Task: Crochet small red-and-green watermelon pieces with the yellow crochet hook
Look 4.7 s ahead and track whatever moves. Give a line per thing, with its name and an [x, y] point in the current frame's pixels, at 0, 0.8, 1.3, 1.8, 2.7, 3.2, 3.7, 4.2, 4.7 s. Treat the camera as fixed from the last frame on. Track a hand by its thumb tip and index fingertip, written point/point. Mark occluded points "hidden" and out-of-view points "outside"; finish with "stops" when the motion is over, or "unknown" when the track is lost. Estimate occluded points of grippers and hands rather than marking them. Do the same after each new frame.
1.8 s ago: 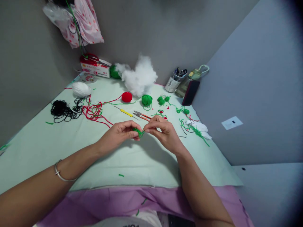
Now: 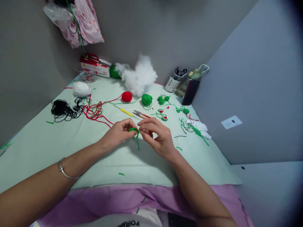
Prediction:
small crocheted watermelon piece with green yarn tail: [134, 132] [138, 130] [138, 130] [138, 131] [137, 133] [139, 133] stops
metal yarn needle: hidden [150, 126] [147, 127] [144, 130] [142, 130] [154, 122] [146, 128] stops
left hand: [140, 133]/[135, 131] [140, 132]/[141, 130] [140, 130]/[142, 130] [140, 131]/[141, 132] [140, 135]/[137, 133] [140, 134]/[140, 132] [141, 134]/[142, 132] stops
right hand: [142, 131]/[139, 133] [153, 126]/[151, 128] [153, 125]/[148, 128] [151, 127]/[147, 130] [146, 129]/[143, 131] [156, 122]/[155, 124] [151, 126]/[148, 129] stops

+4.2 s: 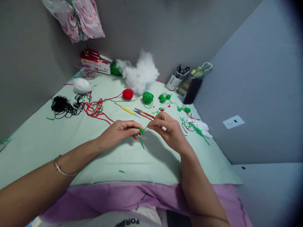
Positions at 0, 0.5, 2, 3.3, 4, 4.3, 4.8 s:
left hand: [141, 131]/[143, 132] [140, 130]/[143, 132] [141, 128]/[138, 128] [141, 131]/[142, 131] [142, 132]/[139, 130] [142, 134]/[138, 131] [141, 132]/[141, 128]
right hand: [152, 125]/[148, 128] [152, 125]/[148, 128] [145, 128]/[139, 128] [149, 128]/[146, 129] [146, 127]/[144, 129] [175, 109]/[173, 113] [152, 124]/[148, 126]

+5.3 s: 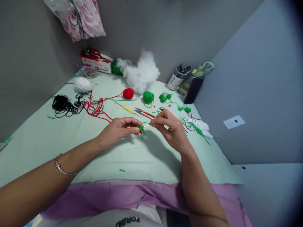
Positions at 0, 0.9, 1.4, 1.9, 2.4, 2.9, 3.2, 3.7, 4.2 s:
right hand: [154, 123]/[149, 126] [148, 126]/[145, 126] [144, 130]/[139, 132] [175, 109]/[173, 112] [153, 124]/[149, 126] [150, 127]/[145, 128] [144, 127]/[142, 125] [145, 130]/[142, 133] [173, 112]/[172, 117]

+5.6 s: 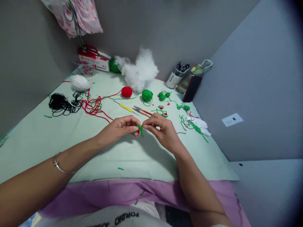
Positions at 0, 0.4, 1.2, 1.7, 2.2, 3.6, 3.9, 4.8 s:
metal yarn needle: [143, 127] [147, 124] [159, 114] [144, 125] [142, 127] hidden hidden [143, 123]
right hand: [144, 126]/[142, 128] [140, 129]/[135, 129] [165, 112]/[162, 116] [149, 124]/[145, 126] [145, 125]/[141, 127] [143, 128]/[138, 130] [155, 121]/[154, 125] [149, 125]/[145, 127]

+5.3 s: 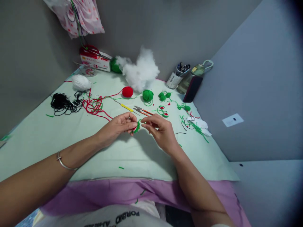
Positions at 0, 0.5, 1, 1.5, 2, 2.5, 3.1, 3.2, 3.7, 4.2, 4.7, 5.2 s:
small crocheted watermelon piece with green yarn tail: [137, 127] [136, 133] [133, 130] [131, 131] [131, 128] [133, 126] [131, 118] [131, 118] [131, 121] [133, 121] [133, 124] [133, 128]
metal yarn needle: [141, 122] hidden hidden hidden hidden hidden [143, 114] [141, 117] [138, 122] [139, 122] hidden hidden
left hand: [139, 125]/[136, 124] [141, 130]/[135, 129] [139, 128]/[134, 128] [137, 127]/[133, 125] [135, 125]/[131, 123] [137, 123]/[135, 124] [136, 120]/[136, 117] [136, 121]/[136, 118] [136, 123]/[136, 121] [139, 124]/[136, 121] [139, 127]/[137, 126] [136, 133]/[135, 133]
right hand: [142, 125]/[140, 124] [140, 127]/[137, 129] [141, 125]/[139, 127] [138, 127]/[135, 128] [145, 121]/[144, 125] [160, 110]/[160, 111] [150, 118]/[145, 117] [147, 121]/[142, 120] [144, 124]/[140, 126] [140, 123]/[139, 125] [139, 125]/[138, 124] [138, 126]/[137, 130]

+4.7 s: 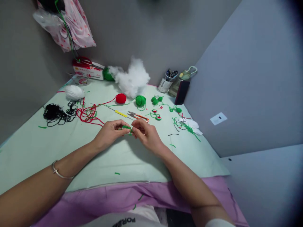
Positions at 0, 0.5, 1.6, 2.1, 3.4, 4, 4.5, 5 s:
small crocheted watermelon piece with green yarn tail: [127, 129] [127, 133] [133, 140] [130, 135] [122, 121] stops
orange thread snips: [138, 117] [138, 117] [138, 117] [138, 117] [139, 116] [140, 113] [134, 121] [133, 122]
metal yarn needle: hidden hidden [133, 118] hidden [128, 131] stops
left hand: [133, 132]/[131, 131] [130, 138]/[129, 138] [137, 144]/[134, 145] [134, 138]/[132, 141] [125, 121]/[128, 118] [126, 121]/[124, 118] stops
right hand: [133, 130]/[131, 129] [131, 131]/[131, 134] [135, 119]/[137, 123] [144, 112]/[148, 118] [143, 119]/[140, 116] [140, 123]/[139, 119] [137, 119]/[133, 124] [135, 122]/[131, 126]

